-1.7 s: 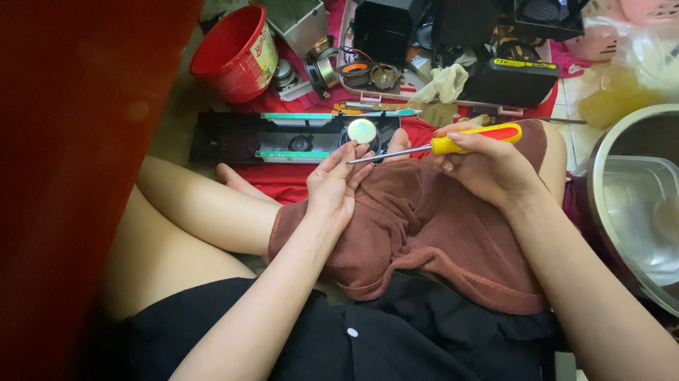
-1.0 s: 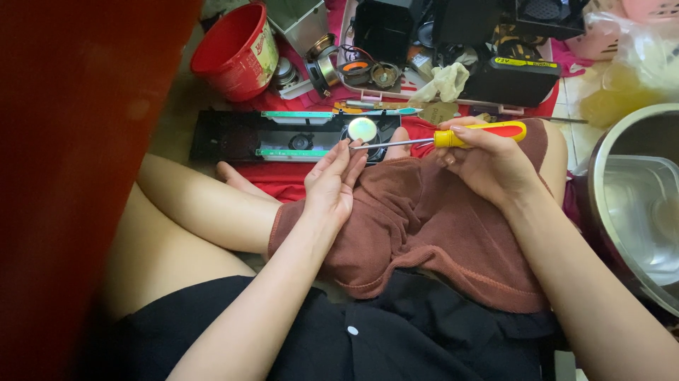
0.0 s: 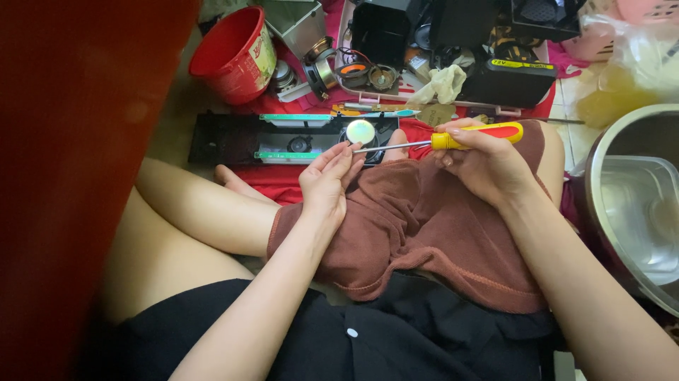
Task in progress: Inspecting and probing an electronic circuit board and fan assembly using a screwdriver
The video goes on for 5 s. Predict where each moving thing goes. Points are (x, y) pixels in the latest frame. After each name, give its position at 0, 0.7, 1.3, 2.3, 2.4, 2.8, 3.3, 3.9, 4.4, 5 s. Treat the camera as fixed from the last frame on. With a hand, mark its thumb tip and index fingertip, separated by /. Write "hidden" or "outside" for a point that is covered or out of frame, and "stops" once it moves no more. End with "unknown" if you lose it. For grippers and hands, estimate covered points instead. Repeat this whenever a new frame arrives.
yellow and red screwdriver: (450, 141) (447, 134) (437, 137) (373, 147) (373, 146) (372, 147) (373, 147) (373, 146) (369, 149) (354, 133)
left hand: (348, 150)/(344, 144) (344, 145)/(352, 138) (297, 147)/(300, 140) (314, 160)/(312, 149) (314, 160)/(312, 149) (316, 161)/(314, 151) (317, 162)/(315, 152) (316, 162)/(314, 153) (318, 163)/(315, 153) (323, 166)/(318, 153)
right hand: (454, 131)/(443, 122) (453, 122)/(440, 119) (433, 128)/(429, 124) (351, 156)/(350, 141) (354, 156)/(351, 140) (353, 157)/(351, 143) (353, 160)/(350, 143) (354, 159)/(351, 141) (349, 163)/(345, 146) (340, 152)/(336, 139)

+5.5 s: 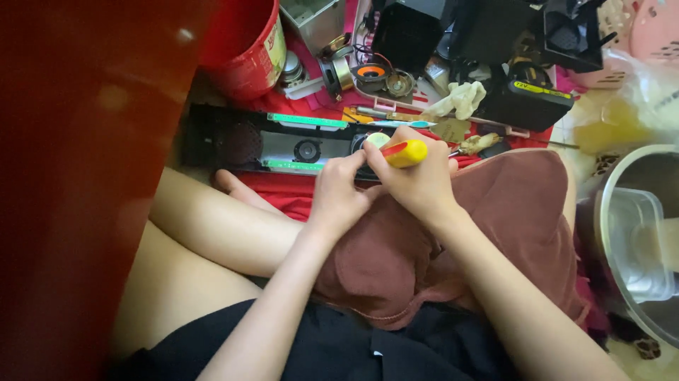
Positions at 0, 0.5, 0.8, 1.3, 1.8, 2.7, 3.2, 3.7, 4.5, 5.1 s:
yellow and red screwdriver: (398, 156) (381, 154) (390, 147) (381, 155) (377, 153) (370, 167) (363, 166) (366, 165) (367, 168) (359, 164)
left hand: (383, 191)/(376, 165) (366, 164)/(372, 163) (390, 172)/(379, 156) (381, 174)/(379, 154) (369, 172)/(365, 165) (375, 171)/(368, 167) (373, 176)/(369, 165) (373, 172)/(366, 172) (378, 179)/(368, 171) (368, 170)/(369, 164)
right hand: (366, 150)/(382, 154) (377, 169)/(370, 141) (368, 138)/(415, 151) (368, 133)/(412, 148) (356, 141)/(403, 151) (361, 163)/(385, 158) (357, 168)/(378, 161) (360, 185)/(359, 166) (360, 161)/(387, 166) (353, 167)/(375, 154)

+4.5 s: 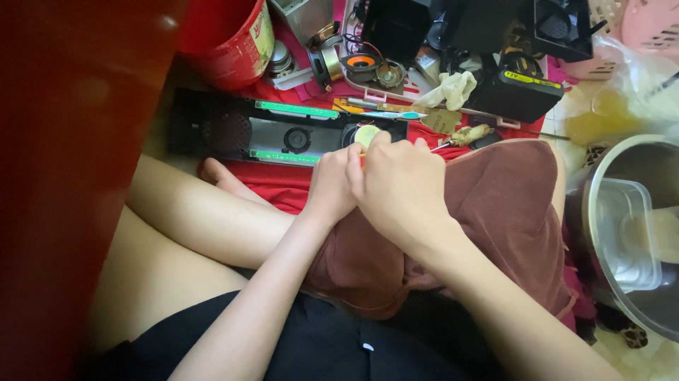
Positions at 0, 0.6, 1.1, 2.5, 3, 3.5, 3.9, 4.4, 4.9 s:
left hand: (373, 172)/(362, 164) (362, 162)/(364, 157) (372, 162)/(371, 157) (369, 164)/(367, 165) (369, 167)/(365, 162) (371, 167)/(370, 165) (374, 174)/(369, 163) (361, 169)/(378, 156) (368, 171)/(366, 162)
right hand: (355, 152)/(382, 158) (348, 159)/(370, 145) (366, 163)/(372, 150) (365, 170)/(365, 146) (354, 161)/(374, 160) (355, 171)/(370, 163) (350, 164)/(375, 157) (354, 177)/(362, 153) (350, 163)/(373, 156)

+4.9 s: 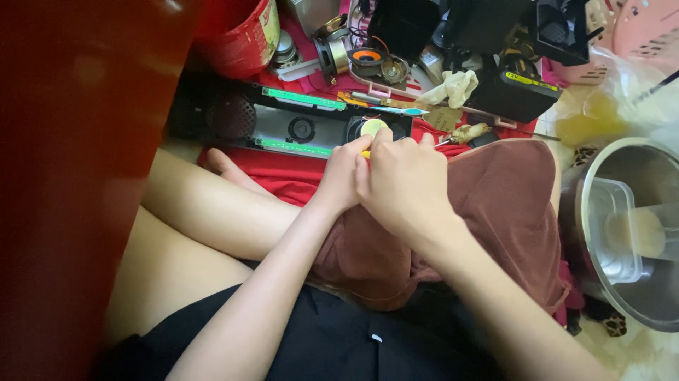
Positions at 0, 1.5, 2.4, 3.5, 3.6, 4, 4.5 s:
yellow and red screwdriver: (366, 156) (442, 254) (434, 264) stops
left hand: (378, 169)/(375, 161) (317, 130)/(302, 116) (338, 175)/(334, 106) (343, 178)/(333, 105) (342, 177)/(335, 106) (339, 172)/(333, 107) (337, 172)/(332, 107)
right hand: (364, 160)/(386, 154) (436, 208)/(450, 226) (363, 147)/(387, 126) (360, 148)/(383, 125) stops

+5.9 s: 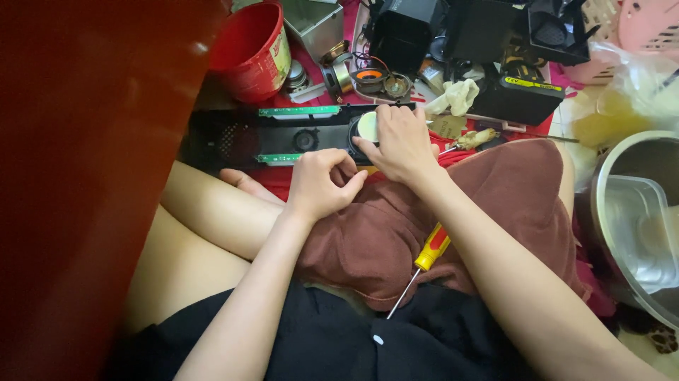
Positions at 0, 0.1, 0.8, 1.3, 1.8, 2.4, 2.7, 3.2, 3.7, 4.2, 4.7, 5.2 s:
long black speaker housing with green circuit boards: (302, 134) (302, 134) (325, 130) (352, 128) (385, 91) (372, 81) (364, 83) (361, 84) (364, 87) stops
left hand: (363, 180)/(352, 176) (365, 180)/(355, 176) (373, 197)/(354, 193) (415, 176)/(398, 169) (417, 153)/(392, 145) (401, 127)/(395, 140) (392, 136)/(398, 143) (382, 133)/(399, 142) (384, 146)/(409, 151) (388, 151)/(406, 155) (399, 145)/(398, 151) (399, 147)/(398, 156)
right hand: (356, 140)/(380, 116) (356, 139)/(379, 113) (383, 121)/(412, 98) (423, 131)/(459, 103) (455, 119)/(498, 118) (398, 118)/(447, 124) (387, 119)/(440, 124) (387, 129)/(436, 133) (400, 150)/(420, 101) (405, 151)/(428, 121) (395, 149)/(425, 120) (398, 147)/(429, 119)

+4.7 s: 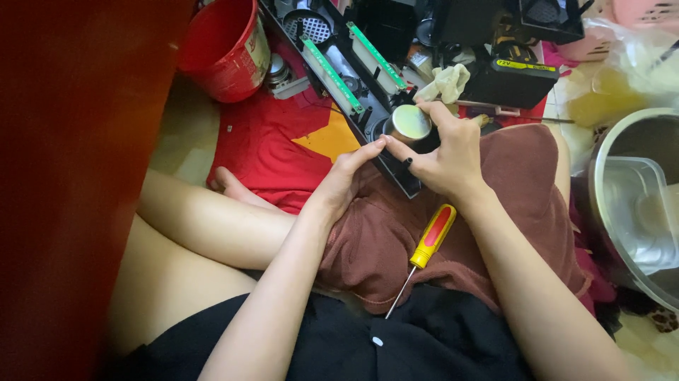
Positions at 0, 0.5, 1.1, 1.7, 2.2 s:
long black speaker housing with green circuit boards: (350, 77) (351, 77) (355, 73) (390, 63) (480, 63)
left hand: (386, 135)/(387, 142) (387, 138)/(387, 147) (386, 141)/(387, 149) (400, 158)/(391, 135) (400, 157)/(392, 136)
right hand: (382, 140)/(412, 109) (385, 138)/(416, 107) (388, 138)/(419, 106) (414, 113)/(429, 104) (490, 95)/(472, 93)

